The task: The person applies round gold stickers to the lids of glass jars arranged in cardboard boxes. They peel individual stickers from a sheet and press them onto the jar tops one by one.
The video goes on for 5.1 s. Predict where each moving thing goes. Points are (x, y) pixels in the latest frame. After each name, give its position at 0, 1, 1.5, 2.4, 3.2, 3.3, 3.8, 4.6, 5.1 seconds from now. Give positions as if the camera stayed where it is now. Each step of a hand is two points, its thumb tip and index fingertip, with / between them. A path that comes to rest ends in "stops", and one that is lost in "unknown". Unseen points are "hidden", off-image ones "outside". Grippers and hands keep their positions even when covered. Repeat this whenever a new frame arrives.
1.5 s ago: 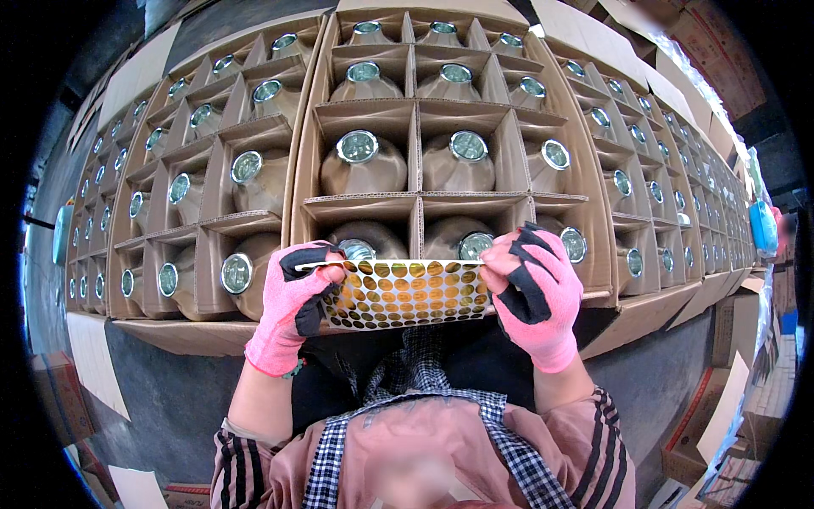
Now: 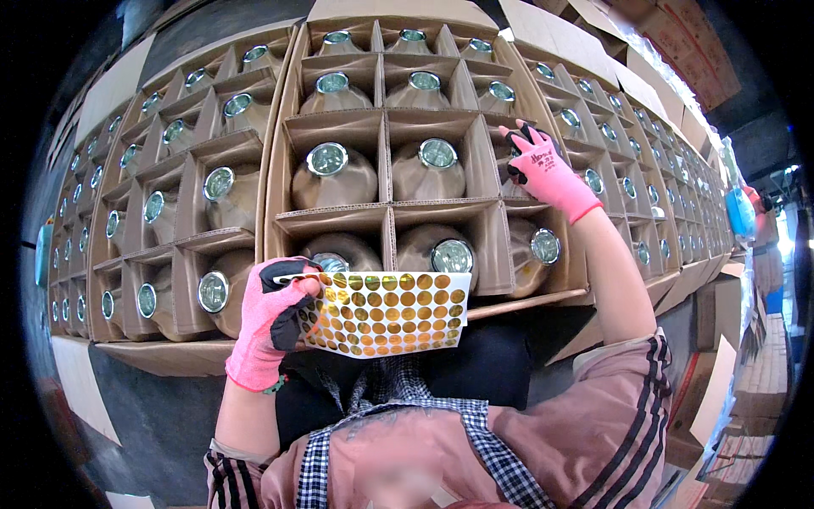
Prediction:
sheet of round gold stickers: (385, 312) (380, 304) (388, 311) (392, 327) (376, 304) (376, 304) (375, 301) (391, 349) (386, 314)
round gold sticker: hidden (436, 277) (468, 262) (428, 181) stops
round gold sticker: hidden hidden hidden hidden (429, 280) (428, 284) (436, 278) (355, 217) (324, 193)
left hand: (313, 279)/(311, 270) (324, 284)/(320, 275) (325, 284)/(322, 277) (343, 298)/(340, 287) (335, 291)/(330, 282) (334, 291)/(330, 282) (327, 287)/(326, 280) (365, 321)/(359, 301) (345, 289)/(344, 274)
right hand: (523, 179)/(520, 172) (457, 289)/(461, 264) (480, 265)/(485, 246) (440, 169)/(431, 152) (443, 290)/(441, 261) (450, 291)/(447, 270) (460, 295)/(447, 278) (344, 186)/(336, 177) (365, 222)/(375, 181)

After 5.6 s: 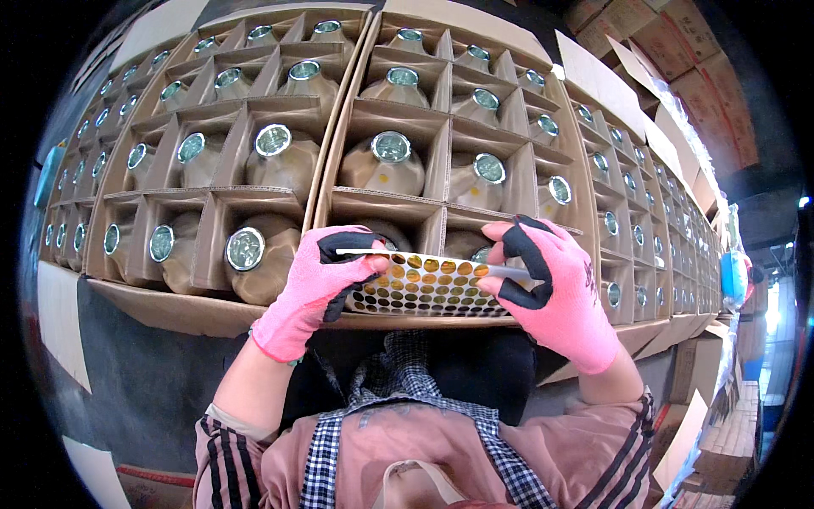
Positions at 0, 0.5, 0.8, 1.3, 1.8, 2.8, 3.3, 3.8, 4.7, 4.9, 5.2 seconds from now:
sheet of round gold stickers: (426, 285) (426, 292) (420, 281) (439, 290) (442, 305) (416, 268) (418, 269) (419, 264) (439, 280) (440, 276) (437, 272)
round gold sticker: (481, 271) (481, 269) (481, 267) (517, 236) (460, 165) (394, 97) stops
round gold sticker: hidden hidden hidden hidden hidden (475, 250) (475, 250) (478, 250) (476, 148) (475, 134) (474, 116)
right hand: (493, 275)/(495, 243) (492, 282)/(498, 267) (490, 282)/(496, 263) (505, 232)/(508, 212) (406, 100)/(406, 92) (467, 266)/(477, 230) (484, 262)/(482, 237) (487, 264)/(486, 254) (486, 119)/(475, 108) (485, 110)/(476, 98) (468, 131)/(479, 126)

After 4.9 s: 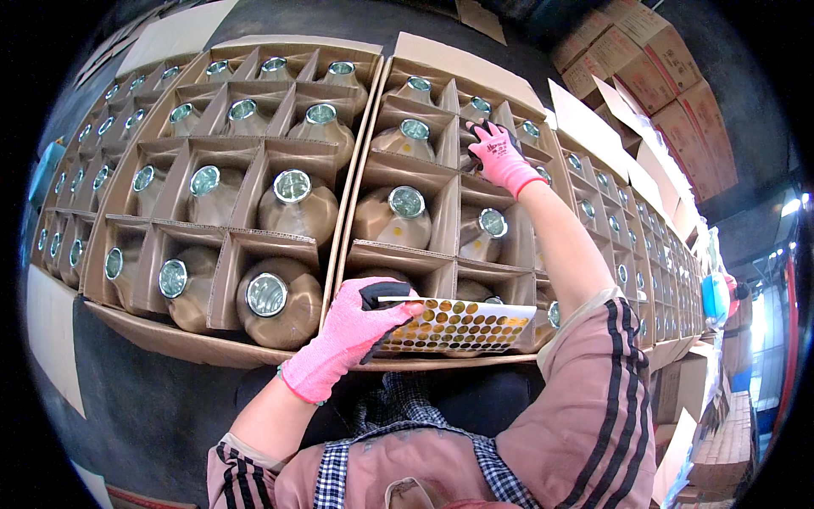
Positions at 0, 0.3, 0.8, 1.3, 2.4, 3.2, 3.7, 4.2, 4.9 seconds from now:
sheet of round gold stickers: (455, 326) (452, 321) (426, 314) (436, 320) (397, 362) (467, 227) (483, 239) (469, 246) (479, 239)
round gold sticker: (480, 190) (478, 172) stops
round gold sticker: hidden hidden (472, 299) (472, 299) hidden (548, 193) hidden hidden hidden
left hand: (420, 312)/(414, 304) (415, 307)/(409, 296) (412, 302)/(406, 291) (410, 298)/(404, 288) (333, 366)/(323, 355) (415, 204)/(411, 196) (455, 238)/(448, 227) (460, 243)/(459, 233) (453, 232)/(454, 221)
right hand: (484, 163)/(477, 151) (483, 196)/(489, 189) (475, 303)/(482, 288) (481, 307)/(483, 294) (529, 192)/(527, 180) (578, 168)/(581, 156) (519, 231)/(522, 209) (512, 234)/(520, 221) (518, 247)/(518, 228)

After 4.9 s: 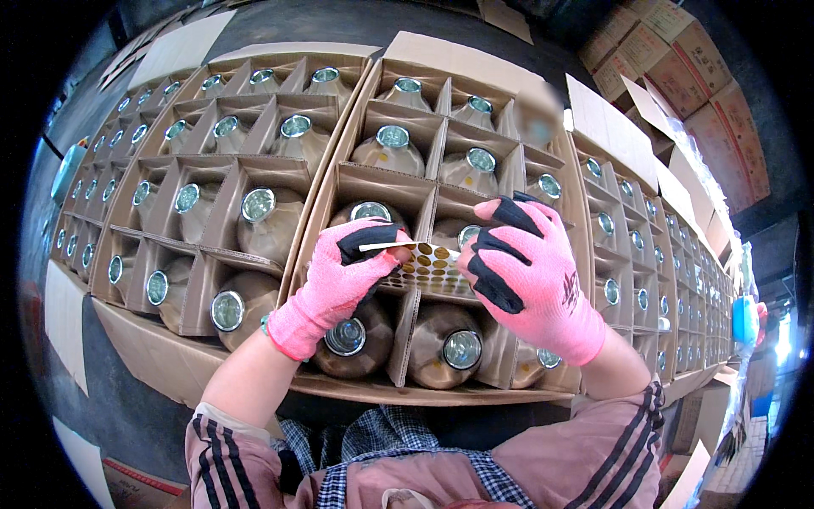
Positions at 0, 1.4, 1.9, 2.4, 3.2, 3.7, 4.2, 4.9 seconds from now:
sheet of round gold stickers: (429, 267) (457, 273) (454, 254) (433, 257) (466, 257) (465, 271) (462, 258) (432, 255)
round gold sticker: hidden hidden hidden (438, 222) (492, 103) hidden hidden hidden
left hand: (402, 258)/(406, 244) (397, 257)/(396, 247) (406, 243)/(405, 232) (404, 232)/(402, 220) (412, 234)/(409, 226) (413, 249)/(411, 239) (411, 234)/(412, 226) (409, 231)/(409, 220)
right hand: (479, 278)/(473, 257) (535, 136)/(531, 128) (478, 200)/(491, 174) (449, 233)/(457, 219) (493, 98)/(500, 94) (479, 120)/(474, 110) (483, 103)/(482, 90) (437, 226)/(443, 212)

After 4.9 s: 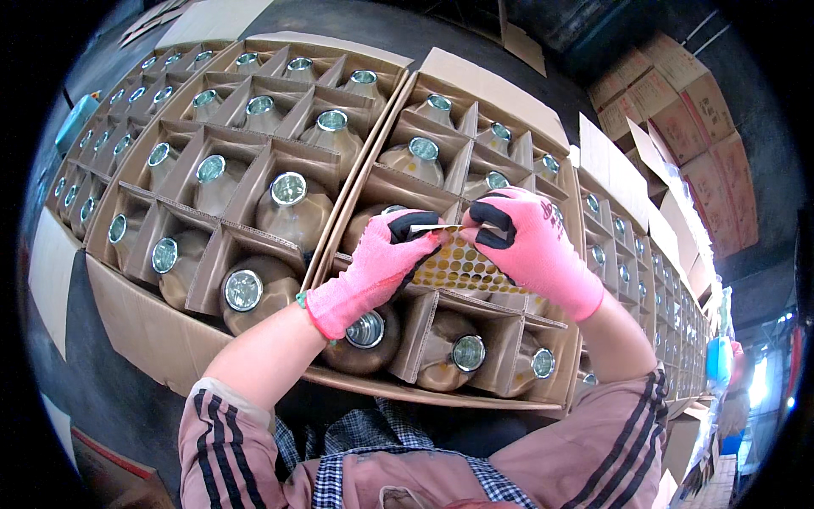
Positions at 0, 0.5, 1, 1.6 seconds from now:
sheet of round gold stickers: (460, 262) (445, 256) (470, 257) (458, 248)
round gold sticker: (463, 232) (456, 224) (448, 112) hidden
right hand: (472, 237)/(479, 225) (472, 232)/(472, 220) (451, 111)/(453, 108) (441, 115)/(435, 107)

